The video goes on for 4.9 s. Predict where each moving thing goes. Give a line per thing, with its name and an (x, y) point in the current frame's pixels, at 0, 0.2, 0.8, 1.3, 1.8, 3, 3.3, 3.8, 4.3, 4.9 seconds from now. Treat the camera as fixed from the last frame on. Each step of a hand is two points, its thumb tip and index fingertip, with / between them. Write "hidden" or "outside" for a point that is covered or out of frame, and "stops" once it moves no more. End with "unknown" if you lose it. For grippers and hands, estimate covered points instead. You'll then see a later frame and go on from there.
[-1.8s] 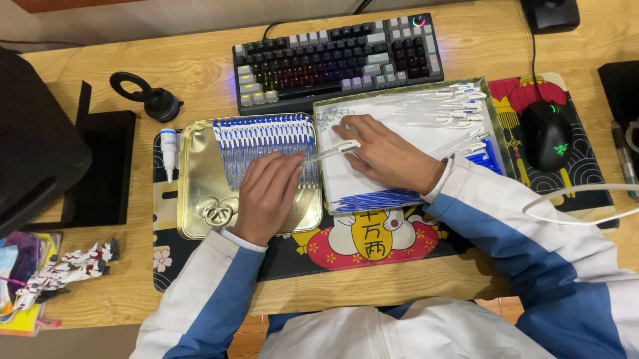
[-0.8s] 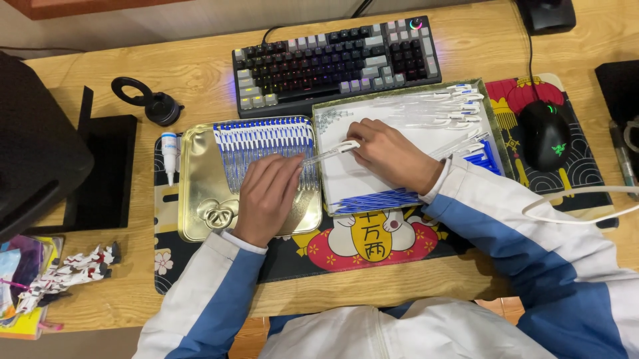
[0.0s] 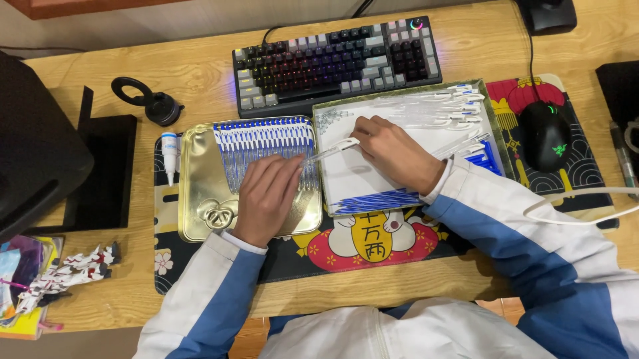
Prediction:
clear pen barrel with white clip: (326, 153) (326, 152) (327, 154) (318, 147) (318, 146) (313, 151) (314, 149) (314, 150) (311, 147) (306, 147)
thin blue ink refill: hidden hidden hidden hidden hidden hidden hidden (349, 194) (375, 157) (389, 107)
left hand: (299, 170)/(303, 158) (299, 169)/(303, 157) (300, 170)/(304, 158) (292, 166)/(296, 153) (288, 163)/(293, 151) stops
right hand: (359, 143)/(356, 139) (363, 141)/(355, 137) (369, 139)/(368, 138) (351, 145)/(346, 134) (353, 130)/(349, 125) (361, 204)/(359, 198) (361, 204)/(362, 199) (354, 196)/(359, 195) (370, 160)/(364, 156) (384, 110)/(371, 123)

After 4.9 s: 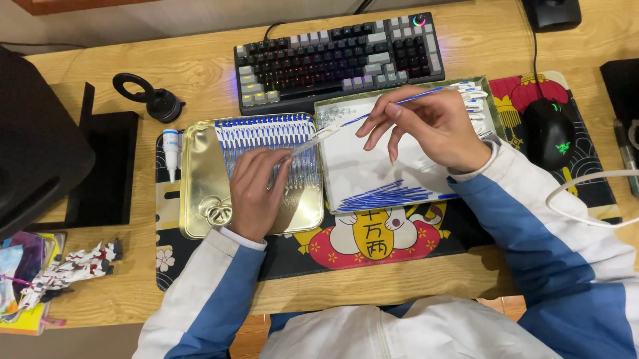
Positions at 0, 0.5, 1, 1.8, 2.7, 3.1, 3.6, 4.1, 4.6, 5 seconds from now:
clear pen barrel with white clip: (308, 145) (313, 148) (317, 153) (315, 151) (327, 156) stops
thin blue ink refill: (391, 104) (349, 129) (313, 155) (311, 153) (323, 158) stops
blue pen plunger: hidden hidden hidden hidden hidden hidden (449, 182) (421, 149) (392, 143) (377, 138)
left hand: (289, 162)/(292, 151) (295, 165)/(297, 154) (299, 167)/(299, 157) (294, 167)/(294, 157) (304, 173)/(305, 161) stops
right hand: (387, 108)/(372, 120) (363, 164)/(341, 126) (453, 178)/(452, 171) (468, 184)/(464, 180) (467, 186)/(465, 184) (469, 189)/(465, 189) (470, 185)/(467, 184) (420, 164)/(416, 154) (389, 156)/(374, 157) (379, 153)/(362, 145)

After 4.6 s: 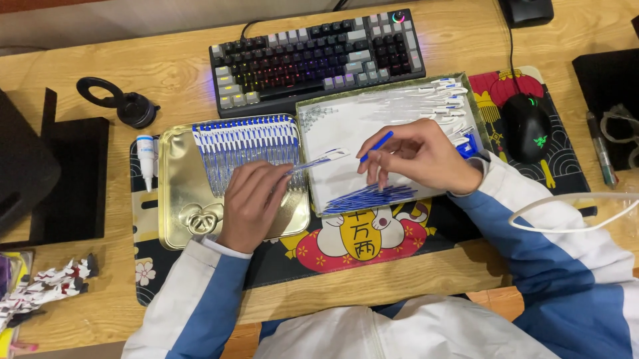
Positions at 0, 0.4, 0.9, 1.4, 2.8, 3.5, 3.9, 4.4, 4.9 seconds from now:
blue pen plunger: (376, 146) (361, 142) (357, 148) (359, 147) (363, 148) (365, 144) (360, 151) (361, 155) (364, 149)
right hand: (373, 159)/(359, 160) (364, 156)/(346, 148) (367, 152)/(351, 151) (368, 150)/(353, 152) (373, 152)/(353, 146) (376, 144)/(356, 142) (373, 152)/(353, 150) (365, 161)/(345, 158) (371, 154)/(350, 147)

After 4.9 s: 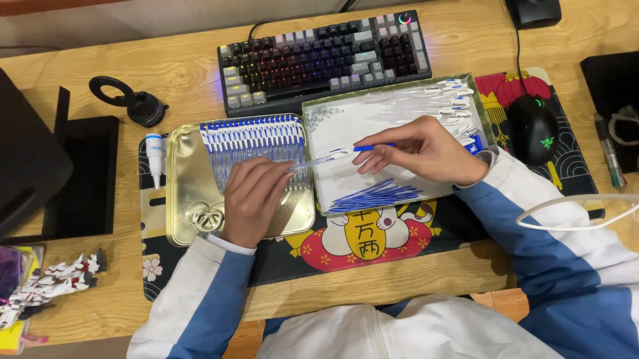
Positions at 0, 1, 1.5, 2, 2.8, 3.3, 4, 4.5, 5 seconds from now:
clear pen barrel with white clip: (318, 162) (322, 163) (324, 164) (323, 163) (326, 166) (331, 175) (333, 185) (340, 187) (334, 171)
thin blue ink refill: (313, 163) (317, 164) (319, 165) (319, 164) (322, 167) (327, 176) (329, 185) (335, 187) (330, 172)
blue pen plunger: (369, 148) (369, 151) (370, 152) (370, 153) (366, 156) (366, 169) (367, 185) (374, 187) (367, 158)
left hand: (289, 174)/(292, 163) (291, 176)/(294, 165) (292, 176)/(295, 167) (291, 176)/(294, 165) (294, 179)/(300, 168) (297, 186)/(305, 176) (302, 188)/(309, 181) (306, 191)/(313, 185) (301, 185)/(307, 173)
right hand: (377, 153)/(355, 146) (380, 153)/(356, 149) (380, 153)/(357, 150) (380, 155)/(356, 151) (378, 158)/(351, 155) (373, 171)/(355, 170) (370, 186)/(342, 183) (355, 201)/(333, 183) (355, 181)/(337, 166)

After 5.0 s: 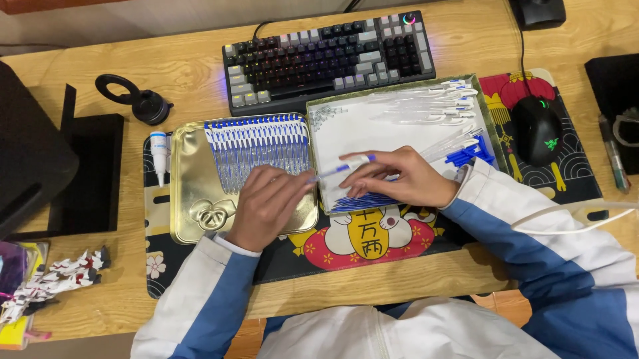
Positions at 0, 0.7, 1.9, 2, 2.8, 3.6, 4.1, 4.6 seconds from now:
clear pen barrel with white clip: (337, 171) (203, 165) (215, 150) (216, 147) (210, 145) stops
thin blue ink refill: (333, 172) (201, 168) hidden hidden hidden hidden hidden hidden
blue pen plunger: (370, 158) (201, 136) (204, 130) (206, 131) hidden hidden hidden hidden
left hand: (304, 185)/(311, 172) (207, 187)/(204, 186) (218, 169)/(206, 154) (220, 170)/(208, 154) (225, 168)/(213, 145) (228, 170)/(218, 146) (210, 160)/(213, 143) (317, 185)/(323, 170)
right hand: (359, 181)/(341, 166) (366, 169)/(343, 160) (370, 159)/(355, 152) (372, 157)/(358, 150) (404, 130)/(398, 121) (413, 120)/(414, 107) (400, 125)/(403, 118) (333, 181)/(335, 176)

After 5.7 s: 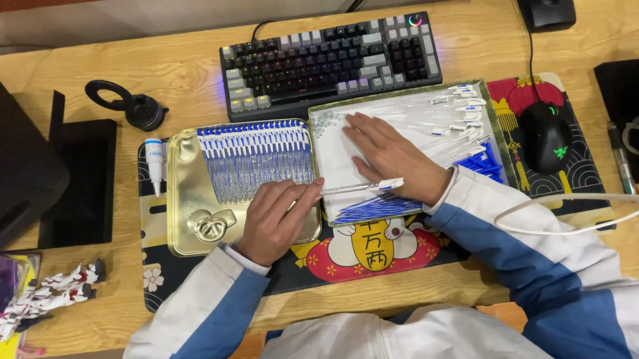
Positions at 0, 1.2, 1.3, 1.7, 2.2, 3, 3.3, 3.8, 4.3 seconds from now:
clear pen barrel with white and blue clip: (359, 187) (347, 174) (345, 172) (336, 164) (331, 163) (333, 178) (336, 177) (336, 171) (329, 168)
left hand: (314, 194)/(323, 184) (304, 184)/(310, 173) (303, 184)/(308, 172) (292, 182)/(298, 166) (288, 181)/(293, 161) (300, 188)/(311, 169) (299, 189)/(314, 171) (301, 186)/(313, 170) (295, 185)/(307, 168)
right hand: (354, 158)/(342, 130) (362, 164)/(359, 158) (360, 168)/(356, 159) (373, 140)/(374, 135) (375, 142)/(377, 136) (365, 182)/(359, 165) (356, 201)/(348, 189) (361, 213)/(362, 213) (369, 180)/(358, 179)

